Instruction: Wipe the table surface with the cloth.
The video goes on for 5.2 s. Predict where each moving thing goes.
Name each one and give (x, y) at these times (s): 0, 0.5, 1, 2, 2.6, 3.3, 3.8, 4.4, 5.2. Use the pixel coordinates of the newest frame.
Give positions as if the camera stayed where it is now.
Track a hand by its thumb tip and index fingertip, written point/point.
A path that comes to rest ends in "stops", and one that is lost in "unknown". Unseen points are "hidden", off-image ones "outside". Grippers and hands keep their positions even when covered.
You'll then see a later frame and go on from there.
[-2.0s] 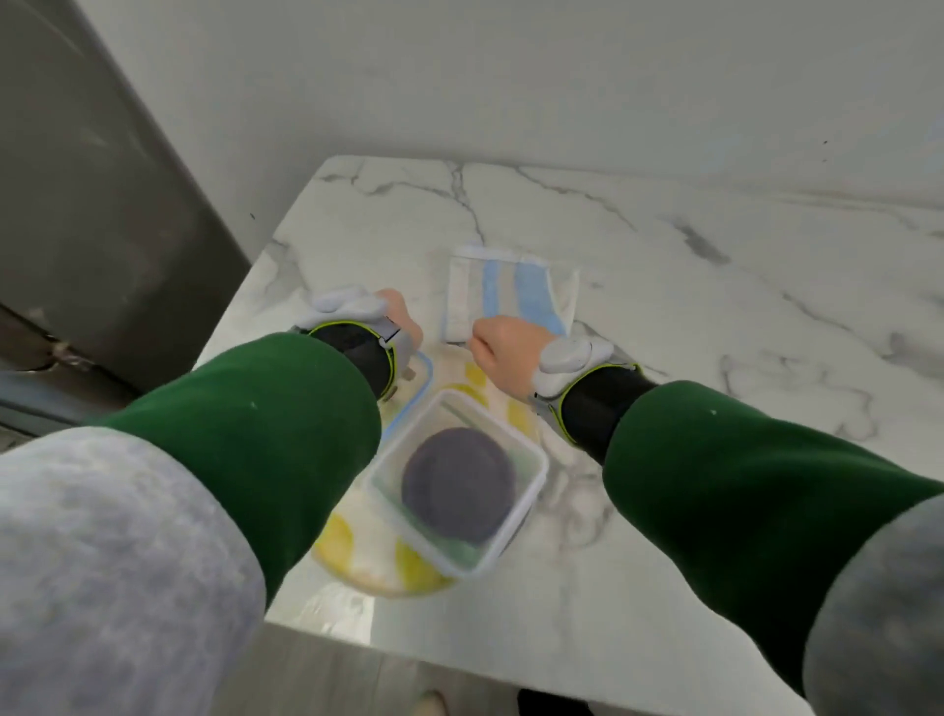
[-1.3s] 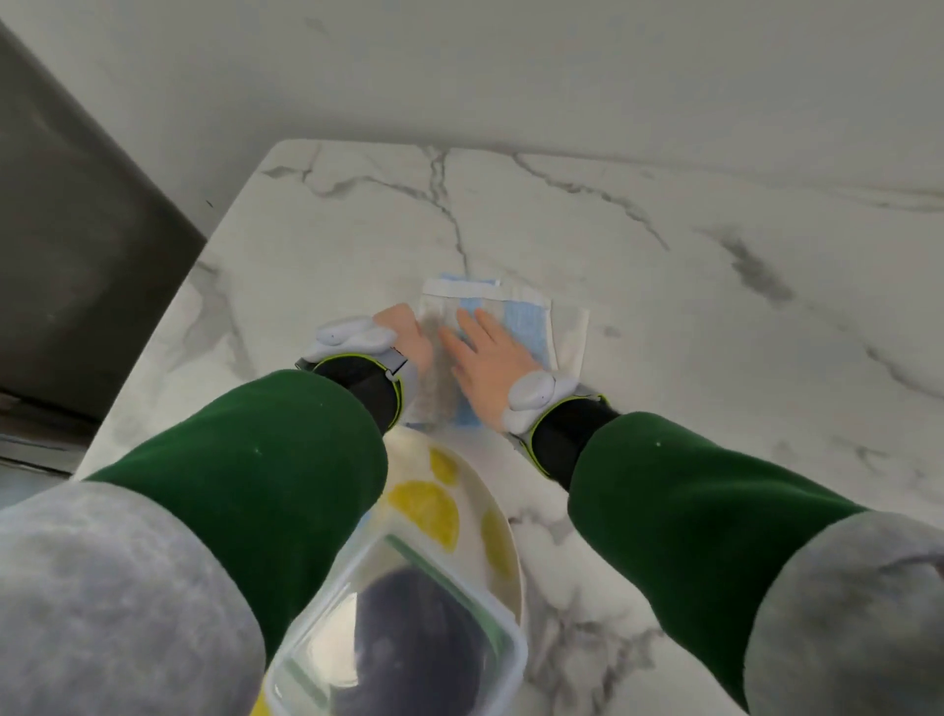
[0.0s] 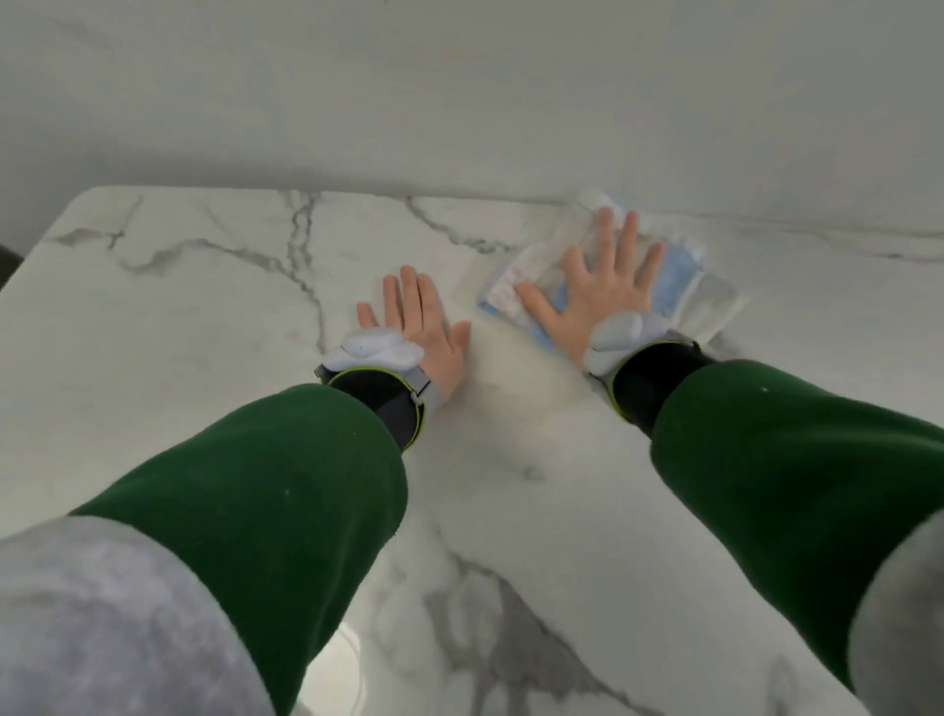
blue and white striped cloth: (612, 288) (692, 278) (601, 394) outside outside outside outside outside outside
left hand: (454, 322)/(416, 275) (449, 323)/(413, 275) (453, 322)/(420, 280) (633, 388)/(586, 347) (659, 357)/(618, 329) (657, 377)/(631, 318) (719, 400)/(685, 344) (810, 415)/(759, 367) (857, 446)/(793, 398)
right hand: (523, 290)/(567, 261) (622, 278)/(638, 229) (524, 414)/(533, 343) (869, 430)/(926, 386) (872, 377)/(911, 331) (885, 300)/(900, 254) (891, 404)/(902, 342) outside outside

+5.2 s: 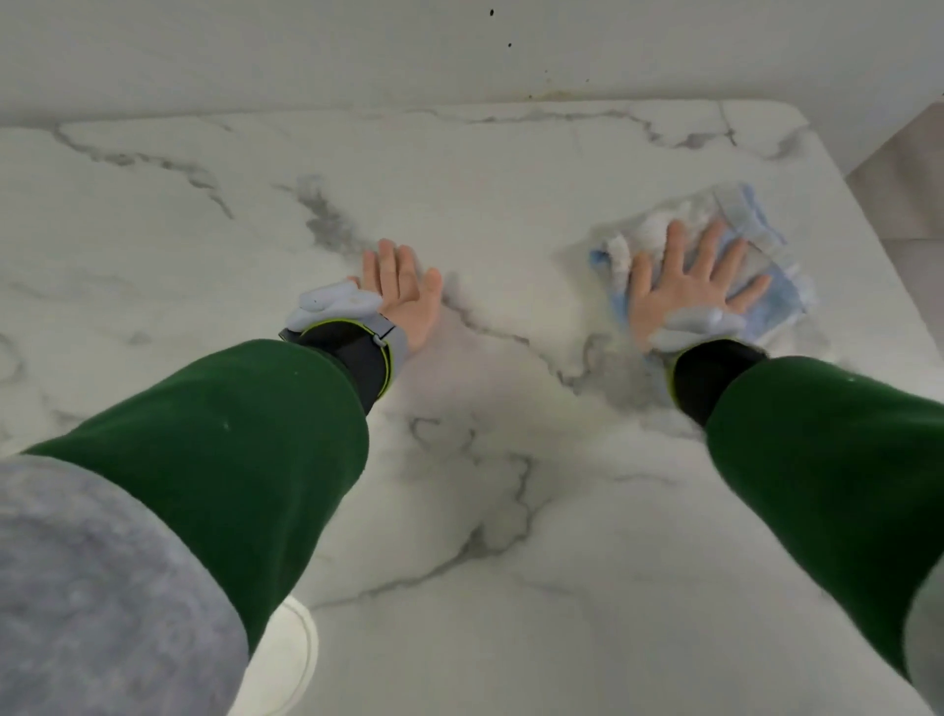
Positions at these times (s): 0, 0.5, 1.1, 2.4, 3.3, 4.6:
blue and white striped cloth: (701, 276) (718, 217) (623, 152) (818, 243) (852, 270) (888, 401)
left hand: (427, 272)/(401, 248) (526, 227)/(499, 193) (544, 226)/(519, 201) (635, 244)/(597, 219) (631, 244)/(605, 227) (625, 377)/(599, 347)
right hand: (647, 261)/(687, 224) (658, 210)/(678, 169) (573, 168)/(571, 128) (752, 238)/(758, 193) (798, 262)/(823, 219) (808, 364)/(857, 326)

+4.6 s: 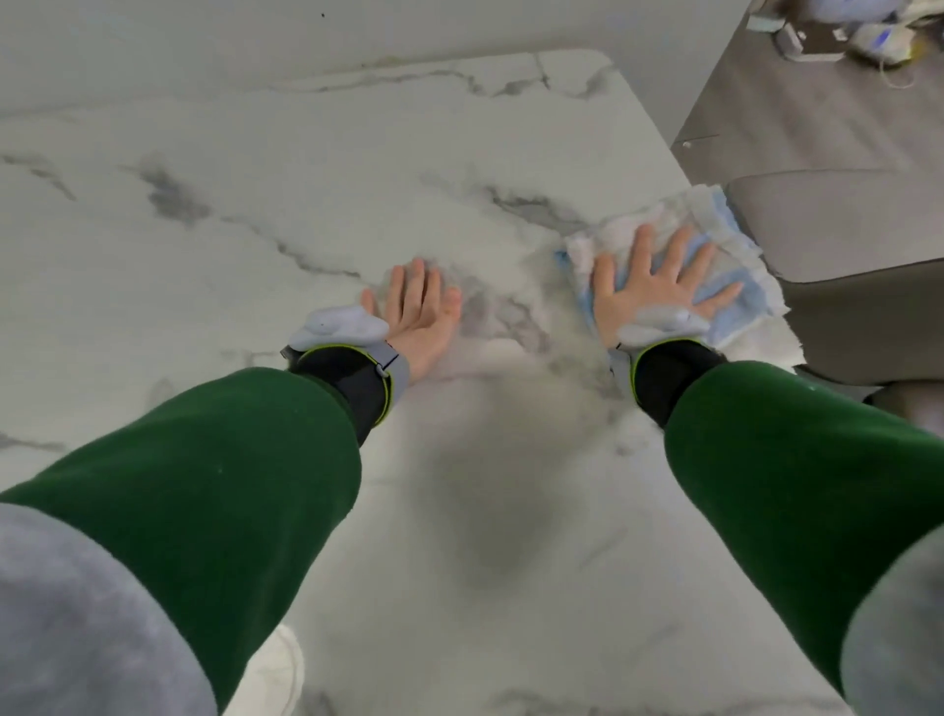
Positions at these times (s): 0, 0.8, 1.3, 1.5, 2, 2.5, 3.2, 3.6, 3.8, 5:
blue and white striped cloth: (679, 283) (454, 355) (347, 379) (264, 374) (305, 269) (293, 335) (137, 403) (188, 332) (164, 291) outside
left hand: (450, 294)/(439, 277) (312, 324)/(306, 297) (179, 332)/(189, 307) (174, 319)/(180, 294) (165, 319)/(172, 293) (32, 317)/(58, 304) outside/(15, 317) outside outside outside
right hand: (607, 261)/(649, 223) (378, 361)/(409, 302) (266, 376)/(314, 319) (183, 398)/(217, 332) (229, 276)/(263, 225) (220, 329)/(268, 278) (64, 388)/(131, 336) (118, 327)/(178, 277) (92, 280)/(150, 236) outside

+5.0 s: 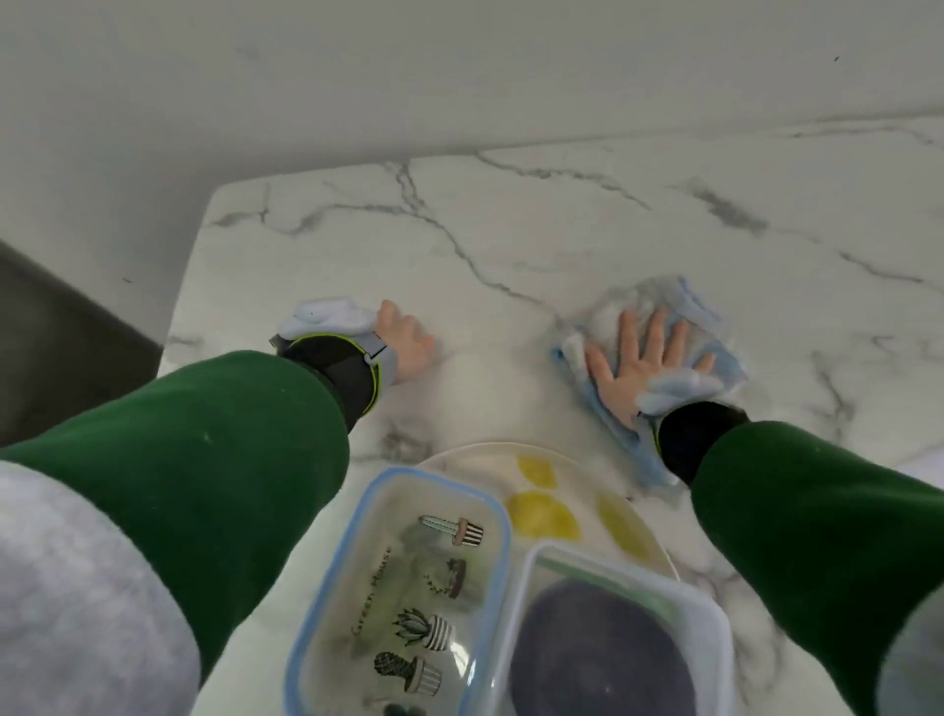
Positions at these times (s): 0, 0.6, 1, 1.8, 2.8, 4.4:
blue and white striped cloth: (649, 369) (532, 314) (471, 350) (393, 364) (248, 374) (295, 541)
lemon-patterned plate with plastic food containers: (528, 620) (528, 620) (528, 620) (528, 620) (528, 620) (501, 605)
left hand: (430, 333)/(405, 334) (339, 325)/(335, 309) (281, 313)/(293, 342) (165, 408)/(171, 398) (91, 372)/(109, 369) (346, 475)/(317, 501)
right hand: (589, 353)/(626, 315) (453, 315)/(493, 270) (400, 375)/(409, 312) (301, 403)/(343, 333) (124, 434)/(154, 362) (574, 439)/(580, 427)

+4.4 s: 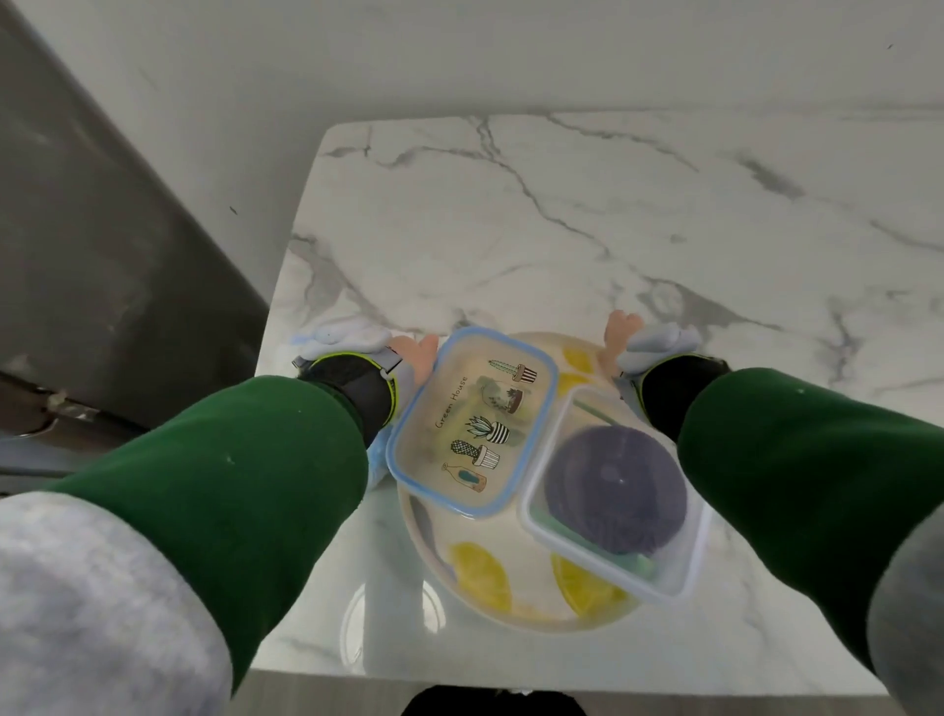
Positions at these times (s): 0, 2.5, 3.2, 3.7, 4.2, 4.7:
lemon-patterned plate with plastic food containers: (531, 480) (509, 254) (495, 194) (496, 174) (490, 167) (490, 167)
right hand: (609, 339)/(614, 336) (594, 194)/(600, 174) (582, 157)/(577, 153) (577, 137)/(582, 136) (553, 174)/(551, 170) (428, 369)/(429, 366)

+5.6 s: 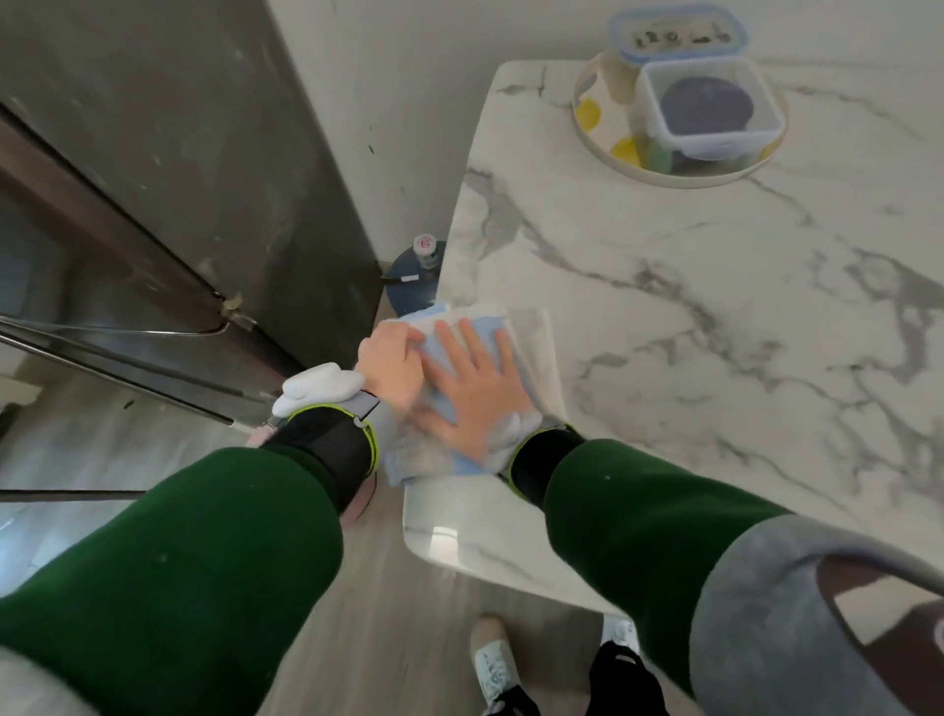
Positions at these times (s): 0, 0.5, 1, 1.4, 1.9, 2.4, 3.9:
blue and white striped cloth: (469, 390) (531, 421) (644, 406) (499, 490) (642, 510) (699, 517) (907, 382)
left hand: (400, 345)/(415, 330) (434, 344)/(442, 318) (437, 403)/(442, 368) (417, 444)/(421, 401) (620, 511)/(576, 446) (640, 469)/(618, 436) (665, 319)/(661, 301)
right hand: (418, 405)/(422, 345) (472, 430)/(502, 368) (595, 408)/(636, 359) (453, 536)/(449, 461) (620, 564)/(635, 479) (690, 555)/(726, 481) (889, 346)/(924, 308)

